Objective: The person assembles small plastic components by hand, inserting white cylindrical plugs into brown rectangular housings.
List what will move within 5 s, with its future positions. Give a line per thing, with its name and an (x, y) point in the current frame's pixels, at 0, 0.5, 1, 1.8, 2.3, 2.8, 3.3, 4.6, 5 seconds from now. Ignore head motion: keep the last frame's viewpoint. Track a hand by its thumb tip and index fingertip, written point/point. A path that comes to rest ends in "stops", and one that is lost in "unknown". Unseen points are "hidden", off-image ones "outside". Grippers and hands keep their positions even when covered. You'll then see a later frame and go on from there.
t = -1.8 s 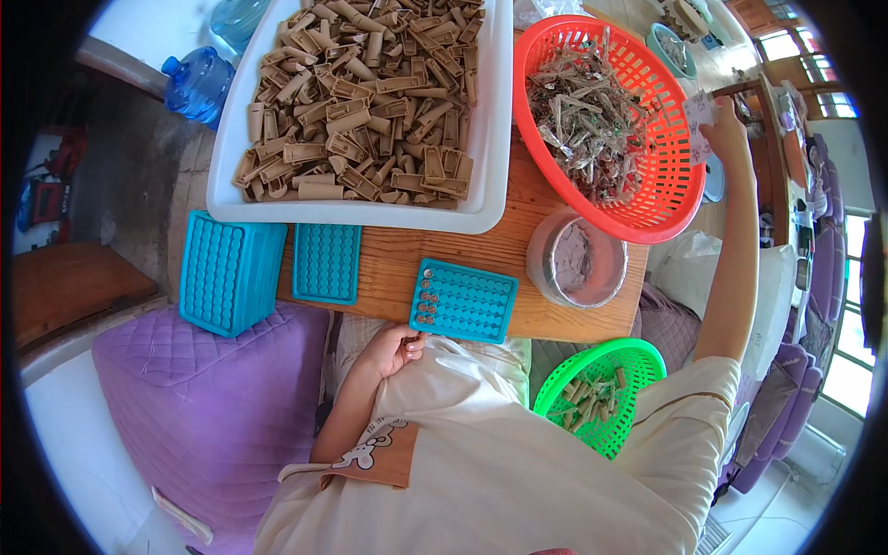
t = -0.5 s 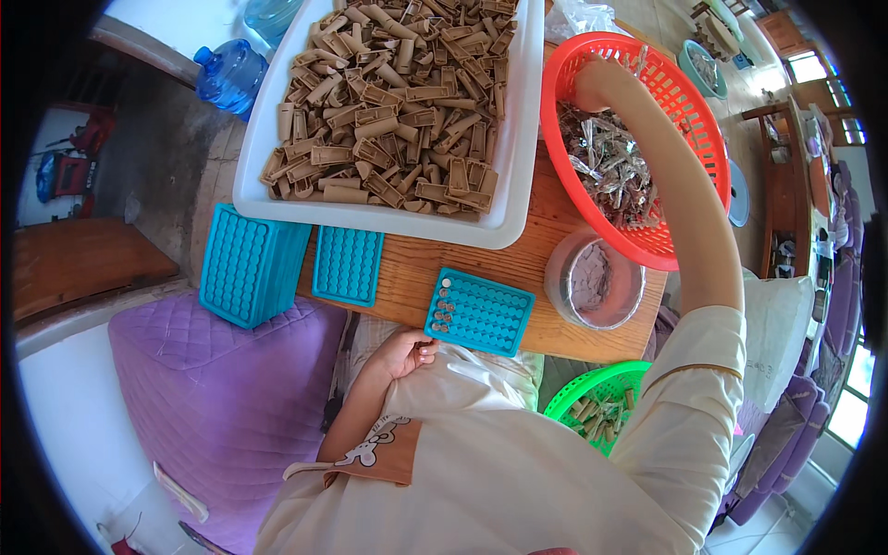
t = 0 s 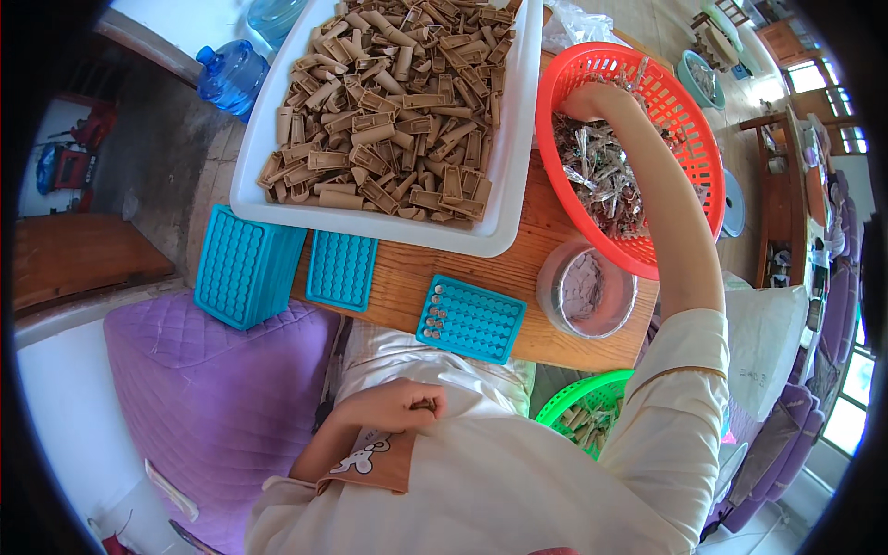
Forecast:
red plastic basket: (629, 160) (637, 160) (628, 173) (630, 174) (628, 172) (632, 174) (633, 175) (635, 177) (639, 179)
tangled bunch of LED wire lights: (605, 166) (608, 178) (620, 189) (622, 198) (630, 181) (757, 103) (752, 118) (625, 186) (625, 186)
left hand: (433, 418)/(435, 419) (572, 92)/(575, 80) (554, 98)/(557, 97) (560, 95)/(559, 92) (558, 98)/(558, 93) (559, 97)/(562, 90) (561, 96)/(563, 92) (565, 94)/(565, 88) (592, 111)/(596, 108)
right hand: (561, 102)/(570, 100) (562, 103)/(567, 99) (620, 140)/(613, 137) (624, 203)/(623, 140) (670, 134)/(670, 102) unknown

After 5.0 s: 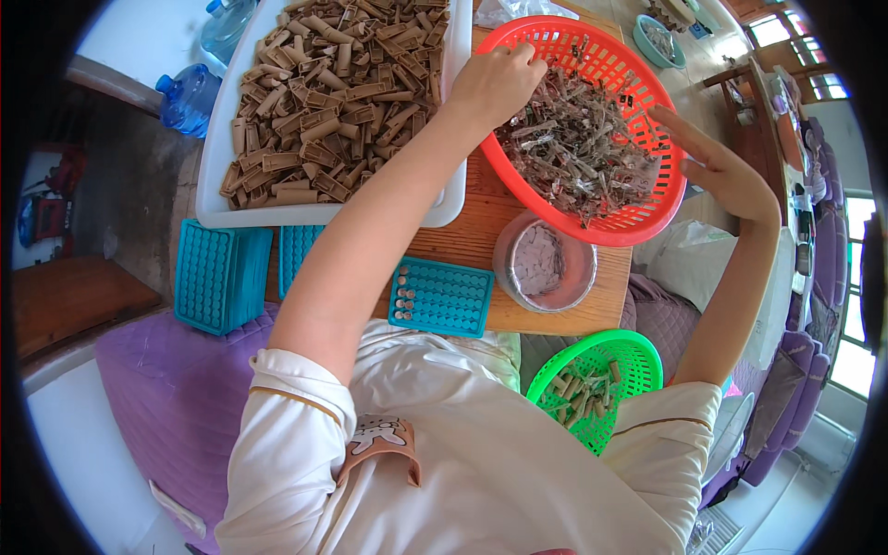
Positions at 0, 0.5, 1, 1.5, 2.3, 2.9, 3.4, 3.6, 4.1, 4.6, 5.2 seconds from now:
tangled bunch of LED wire lights: (573, 143) (565, 139) (587, 146) (577, 141) (561, 139) (571, 123) (629, 87) (672, 78) (695, 68) (624, 78) (559, 117)
left hand: (524, 73)/(528, 69) (591, 137)/(584, 132) (611, 90)/(588, 83) (580, 67)/(569, 68) (513, 115)/(500, 87) (561, 72)/(556, 73) (677, 7)/outside outside (740, 20)/outside outside (571, 41)/(576, 24)
right hand: (685, 169)/(657, 116) (692, 140)/(699, 128) (705, 122)/(706, 115) (669, 113)/(668, 95) (586, 143)/(604, 127) (611, 94)/(599, 91) (716, 67)/(695, 48) (759, 65)/(741, 35) (768, 39)/(752, 19) (717, 50)/(706, 33) (664, 84)/(657, 71)

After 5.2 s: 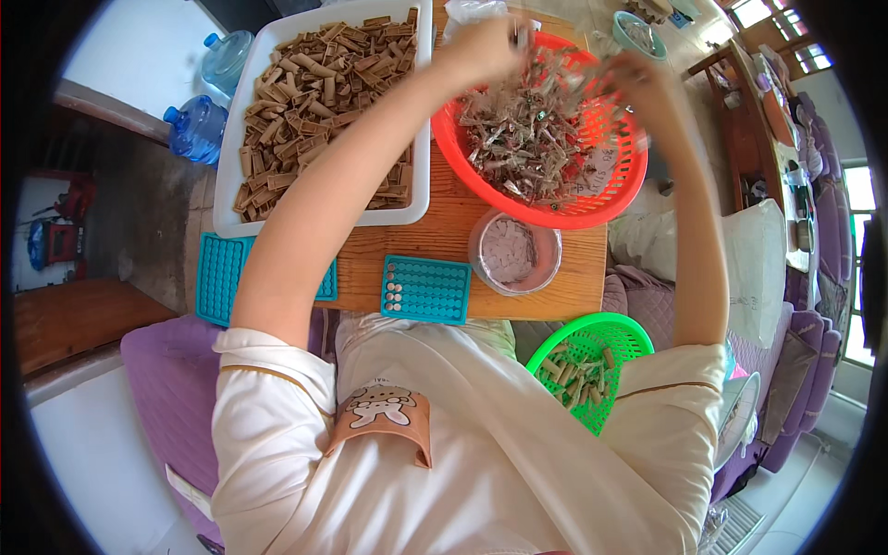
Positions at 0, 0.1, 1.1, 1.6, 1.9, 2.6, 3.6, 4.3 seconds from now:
tangled bunch of LED wire lights: (530, 125) (547, 132) (544, 144) (546, 141) (543, 141) (537, 136) stops
single LED wire light with switch: hidden hidden hidden hidden hidden (610, 120) (490, 254) (431, 285)
left hand: (530, 57)/(534, 41) (527, 92)/(537, 75) (528, 84)/(525, 79) (505, 99)/(505, 98) (505, 91)/(508, 81) (513, 166)/(512, 150) (476, 299)/(450, 260) (403, 305)/(398, 281)
right hand: (618, 84)/(612, 72) (589, 118)/(583, 108) (603, 118)/(599, 116) (615, 123)/(606, 123) (640, 100)/(628, 98) (627, 113)/(619, 107) (524, 213)/(512, 203) (446, 311)/(434, 298)

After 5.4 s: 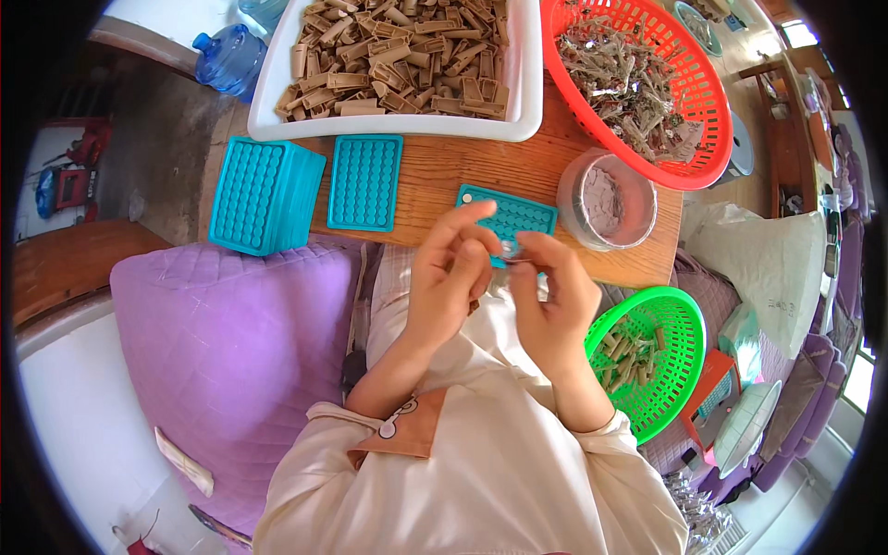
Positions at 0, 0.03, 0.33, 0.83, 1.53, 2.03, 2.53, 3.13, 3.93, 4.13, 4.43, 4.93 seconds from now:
single LED wire light with switch: (513, 253) (521, 255) (515, 261) (515, 274) (520, 273) (490, 266) (490, 264) (484, 255) (436, 265) (440, 266) (441, 268) (429, 267)
brown plastic housing half: (466, 255) (466, 255) (469, 256) (496, 269) (503, 263) (491, 258) (485, 254) (482, 252) (436, 256) (439, 259) (440, 260) (427, 261)
silver button cell: hidden hidden hidden hidden hidden hidden hidden hidden (467, 212) (453, 238) (439, 242) (428, 258)
left hand: (472, 247)/(489, 214) (465, 239)/(480, 202) (479, 269)/(452, 200) (512, 285)/(475, 203) (512, 283)/(511, 238) (498, 280)/(504, 233) (477, 254)/(484, 218) (482, 264)/(486, 230) (434, 250)/(439, 230) (435, 254)/(443, 231) (434, 248)/(448, 232) (423, 249)/(437, 235)
right hand: (519, 266)/(523, 242) (526, 266)/(529, 243) (522, 269)/(520, 245) (522, 284)/(534, 276) (531, 281)/(538, 278) (514, 294)/(508, 276) (512, 279)/(522, 262) (496, 267)/(504, 233) (481, 205)/(473, 189) (468, 235)/(465, 220) (460, 257)/(454, 245) (472, 260)/(471, 238)

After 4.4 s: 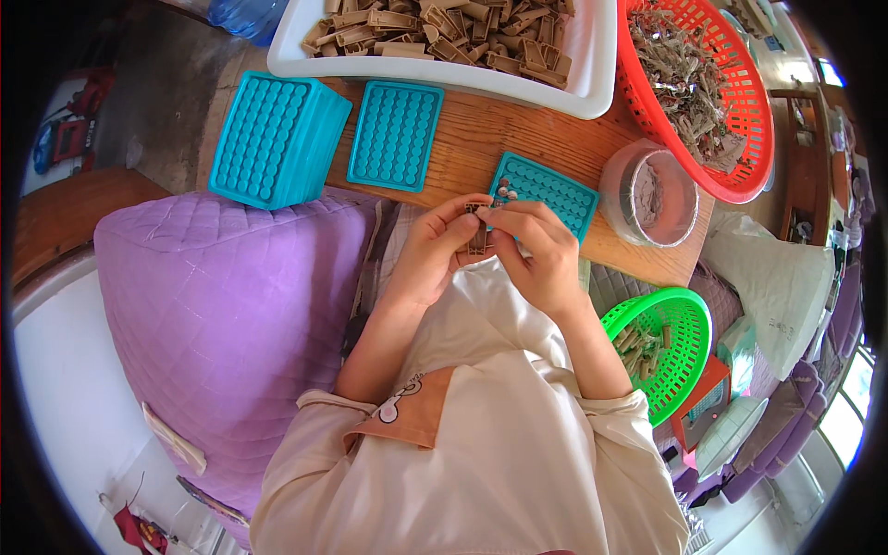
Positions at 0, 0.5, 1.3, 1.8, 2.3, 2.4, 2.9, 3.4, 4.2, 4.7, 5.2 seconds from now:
single LED wire light with switch: (476, 239) (462, 236) (485, 246) (500, 247) (465, 250) (467, 251) (478, 252) (494, 259) (465, 249) (459, 236) (469, 238)
brown plastic housing half: (476, 230) (460, 230) (483, 250) (500, 247) (455, 245) (458, 247) (478, 249) (494, 258) (464, 240) (456, 222) (461, 223)
brown plastic housing cover: hidden hidden hidden hidden hidden hidden hidden hidden hidden (528, 44) (593, 74)
silver button cell: (480, 211) (461, 225) (486, 243) hidden hidden hidden hidden hidden (465, 233) (458, 219) (463, 221)
silver button cell: hidden hidden (496, 236) (506, 244) hidden hidden hidden hidden (466, 228) (457, 211) (459, 215)
silver button cell: hidden hidden (503, 184) (503, 184) (503, 184) (504, 182) (486, 238) (479, 233) (467, 224) (455, 204) (455, 210)
left hand: (472, 217)/(486, 200) (458, 216)/(474, 202) (486, 248)/(495, 224) (501, 258)/(507, 229) (461, 231)/(478, 226) (461, 231)/(478, 227) (476, 241)/(489, 222) (493, 270)/(502, 249) (464, 230)/(478, 205) (439, 207)/(460, 183) (446, 225)/(454, 176)
right hand: (500, 230)/(498, 217) (510, 234)/(515, 211) (507, 245)/(513, 242) (518, 250)/(526, 250) (522, 200)/(524, 177) (518, 188)/(517, 169) (500, 239)/(506, 231) (507, 256)/(504, 220) (550, 50)/(541, 49) (549, 46)/(544, 32) (586, 107)/(584, 72)

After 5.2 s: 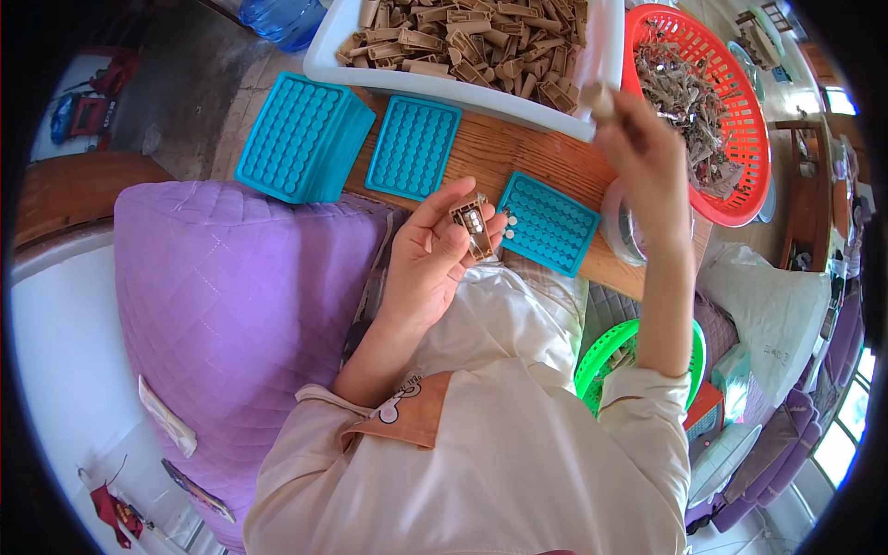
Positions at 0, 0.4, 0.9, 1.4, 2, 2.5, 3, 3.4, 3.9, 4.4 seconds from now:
single LED wire light with switch: (479, 243) (523, 266) (526, 215) (563, 234) (544, 218) (520, 284) (516, 307) (525, 310) (520, 308) hidden
brown plastic housing half: (473, 229) (513, 248) (527, 256) (537, 259) (512, 226) (519, 233) (534, 260) (536, 267) (538, 273) (545, 267)
brown plastic housing cover: (599, 103) (557, 248) (541, 260) (550, 261) (521, 227) (529, 234) (542, 263) (545, 270) (546, 275) (555, 269)
silver button cell: (475, 228) (516, 254) hidden hidden hidden hidden hidden hidden hidden hidden
silver button cell: (472, 222) (514, 250) hidden hidden hidden hidden hidden hidden hidden hidden
silver button cell: (469, 216) (513, 245) hidden hidden hidden hidden hidden hidden hidden hidden
small clear plastic tab: hidden hidden hidden hidden hidden (664, 221) (556, 244) (564, 253) (555, 258) (566, 249)
left hand: (460, 229)/(470, 187) (514, 275)/(514, 211) (546, 289)/(542, 231) (558, 275)/(557, 247) (498, 210)/(529, 196) (498, 215)/(532, 208) (523, 247)/(549, 234) (526, 247)/(556, 242) (536, 258)/(553, 247) (545, 254)/(560, 235)
right hand: (591, 132)/(591, 101) (554, 280)/(555, 245) (528, 281)/(543, 257) (521, 277)/(530, 249) (648, 216)/(643, 204) (660, 221)/(659, 216) (569, 246)/(572, 234) (575, 254)/(583, 249) (567, 262)/(571, 260) (572, 249)/(578, 244)

